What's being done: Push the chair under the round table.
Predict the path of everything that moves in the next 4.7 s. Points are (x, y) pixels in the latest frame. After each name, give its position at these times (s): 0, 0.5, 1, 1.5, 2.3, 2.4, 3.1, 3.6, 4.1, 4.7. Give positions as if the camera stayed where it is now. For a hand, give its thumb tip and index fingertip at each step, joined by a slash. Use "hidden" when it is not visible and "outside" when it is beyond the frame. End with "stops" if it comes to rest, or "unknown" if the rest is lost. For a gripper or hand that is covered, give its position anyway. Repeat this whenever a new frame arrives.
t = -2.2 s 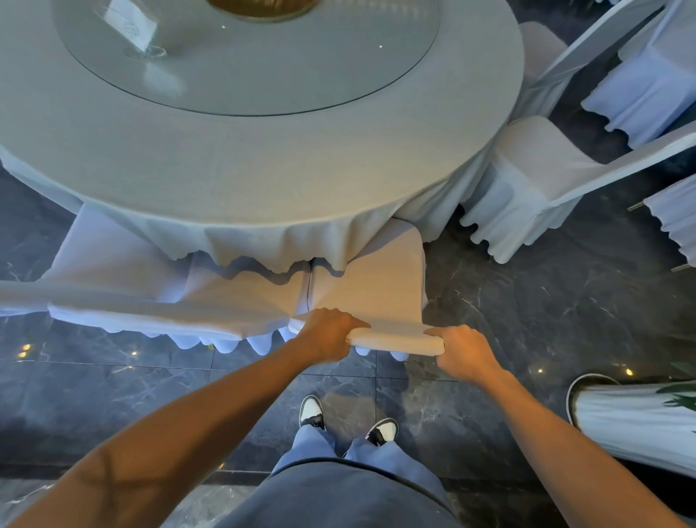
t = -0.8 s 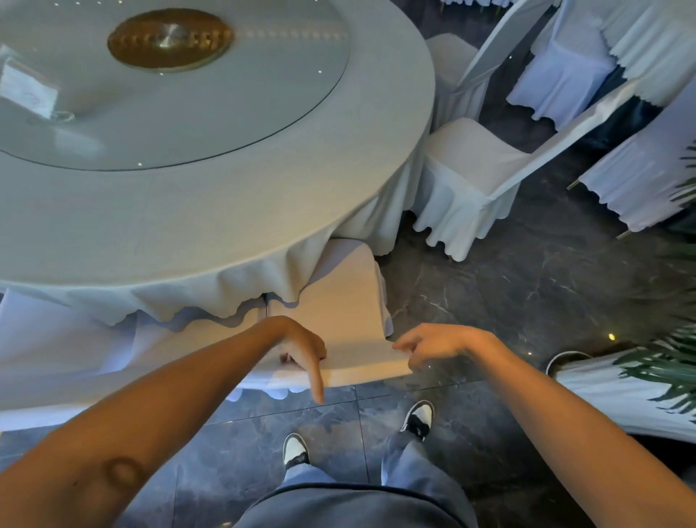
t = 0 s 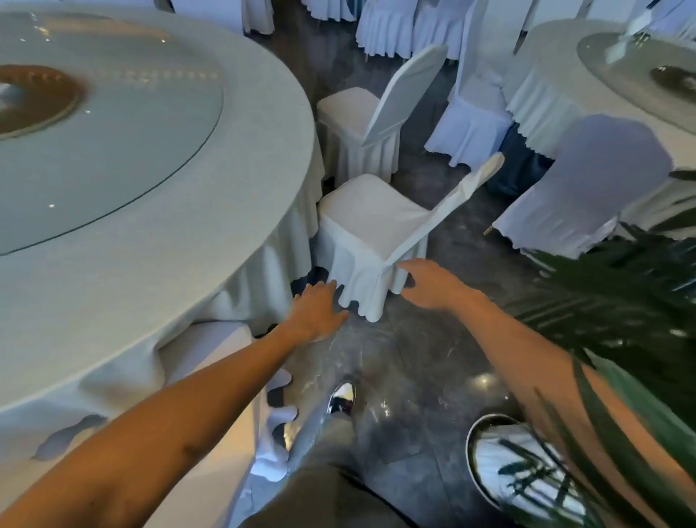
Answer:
white covered banquet chair: (386, 231) (386, 231) (396, 234) (387, 236) (380, 206) (377, 202) (384, 198) (354, 201) (342, 198) (346, 195)
left hand: (350, 313)/(337, 293) (429, 174)/(413, 154) (481, 188)/(464, 176) (478, 184)/(462, 171) (466, 132)/(448, 125) (459, 126)/(444, 120) (477, 111)/(466, 112) (432, 119)/(425, 117) (412, 119)/(407, 114) (414, 64)/(394, 53)
right hand: (404, 290)/(398, 263) (468, 172)/(465, 146) (503, 170)/(496, 147) (493, 164)/(483, 163) (468, 115)/(456, 117) (460, 109)/(445, 111) (460, 102)/(457, 105) (415, 103)/(413, 106) (400, 99)/(395, 103) (412, 51)/(397, 45)

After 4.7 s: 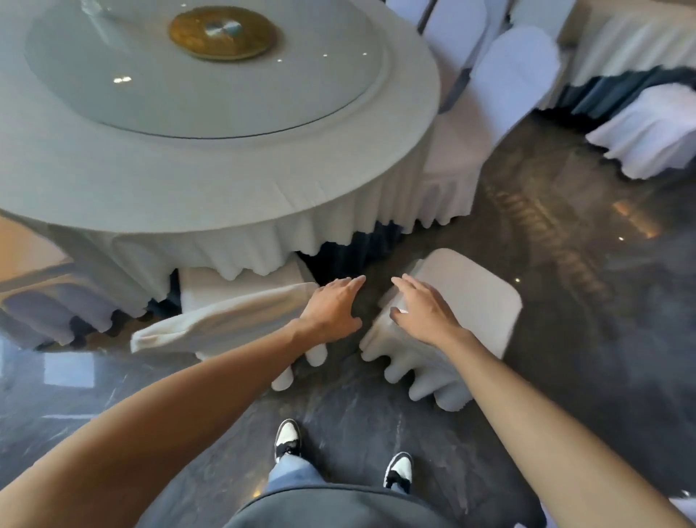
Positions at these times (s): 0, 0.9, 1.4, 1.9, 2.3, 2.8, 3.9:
white covered banquet chair: (239, 314) (239, 314) (239, 314) (239, 314) (239, 314) (239, 314) (259, 313)
white covered banquet chair: (457, 321) (446, 325) (411, 287) (367, 278) (363, 270) (363, 276) (370, 272)
left hand: (365, 322)/(369, 275) (435, 329)/(434, 323) (385, 289)/(388, 289) (368, 283)/(370, 281) (362, 271)/(365, 267) (371, 276)/(372, 275) (290, 303)/(292, 301)
right hand: (399, 309)/(405, 277) (503, 371)/(493, 362) (456, 313)/(453, 306) (439, 276)/(425, 271) (435, 258)/(421, 254) (440, 263)/(428, 258) (421, 261)/(409, 256)

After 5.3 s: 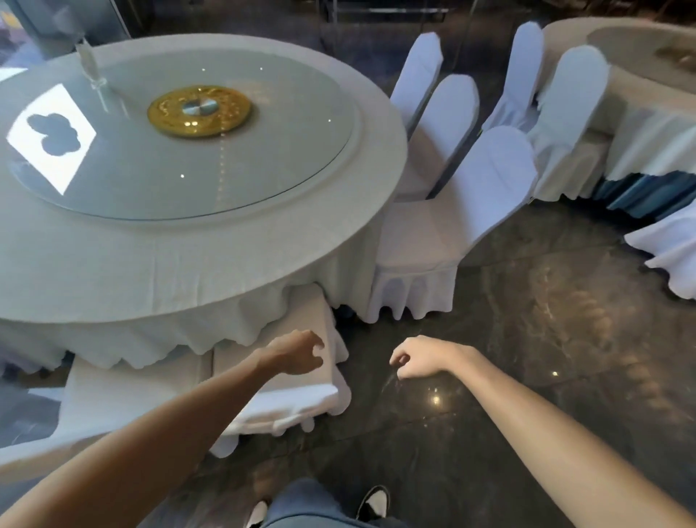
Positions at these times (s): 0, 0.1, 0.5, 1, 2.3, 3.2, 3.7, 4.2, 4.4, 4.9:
white covered banquet chair: (446, 229) (446, 229) (446, 229) (446, 229) (440, 216) (430, 221) stops
left hand: (321, 359)/(323, 344) (347, 332)/(345, 320) (443, 240)/(433, 222) (519, 170)/(501, 153) (522, 141)/(513, 142) (494, 132)/(483, 131) (494, 133)/(486, 135) (495, 131)/(489, 134) (496, 130)/(490, 133) (482, 86)/(465, 88)
right hand: (401, 374)/(390, 366) (429, 347)/(417, 339) (505, 239)/(491, 222) (551, 156)/(546, 135) (494, 127)/(491, 130) (475, 92)/(468, 95) (474, 93)/(469, 97) (473, 94)/(470, 98) (473, 95)/(470, 100) (465, 87)/(450, 85)

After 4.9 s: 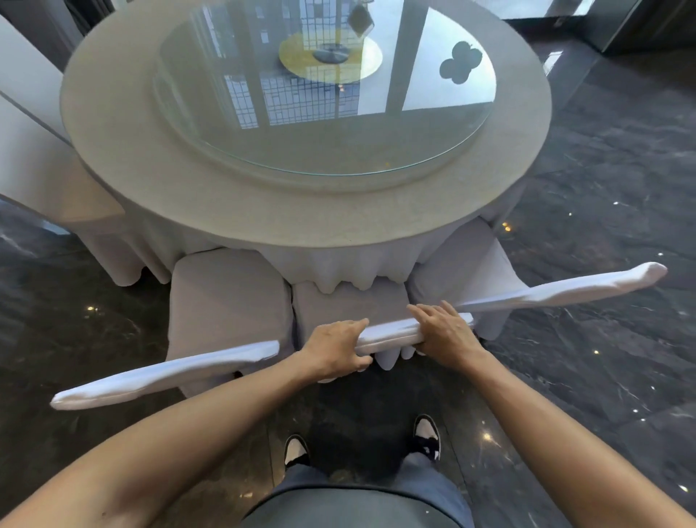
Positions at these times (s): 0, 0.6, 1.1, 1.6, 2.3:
white covered banquet chair: (359, 321) (372, 322) stops
white covered banquet chair: (484, 281) (506, 280) (514, 287) (518, 290) (526, 291)
left hand: (374, 355)/(372, 317) (451, 329)/(445, 314) (451, 324)/(444, 313) (451, 326)/(446, 321) (451, 322)/(414, 338)
right hand: (427, 343)/(420, 305) (553, 301)/(542, 296) (546, 315)/(542, 314) (545, 318)/(539, 315) (470, 301)/(480, 311)

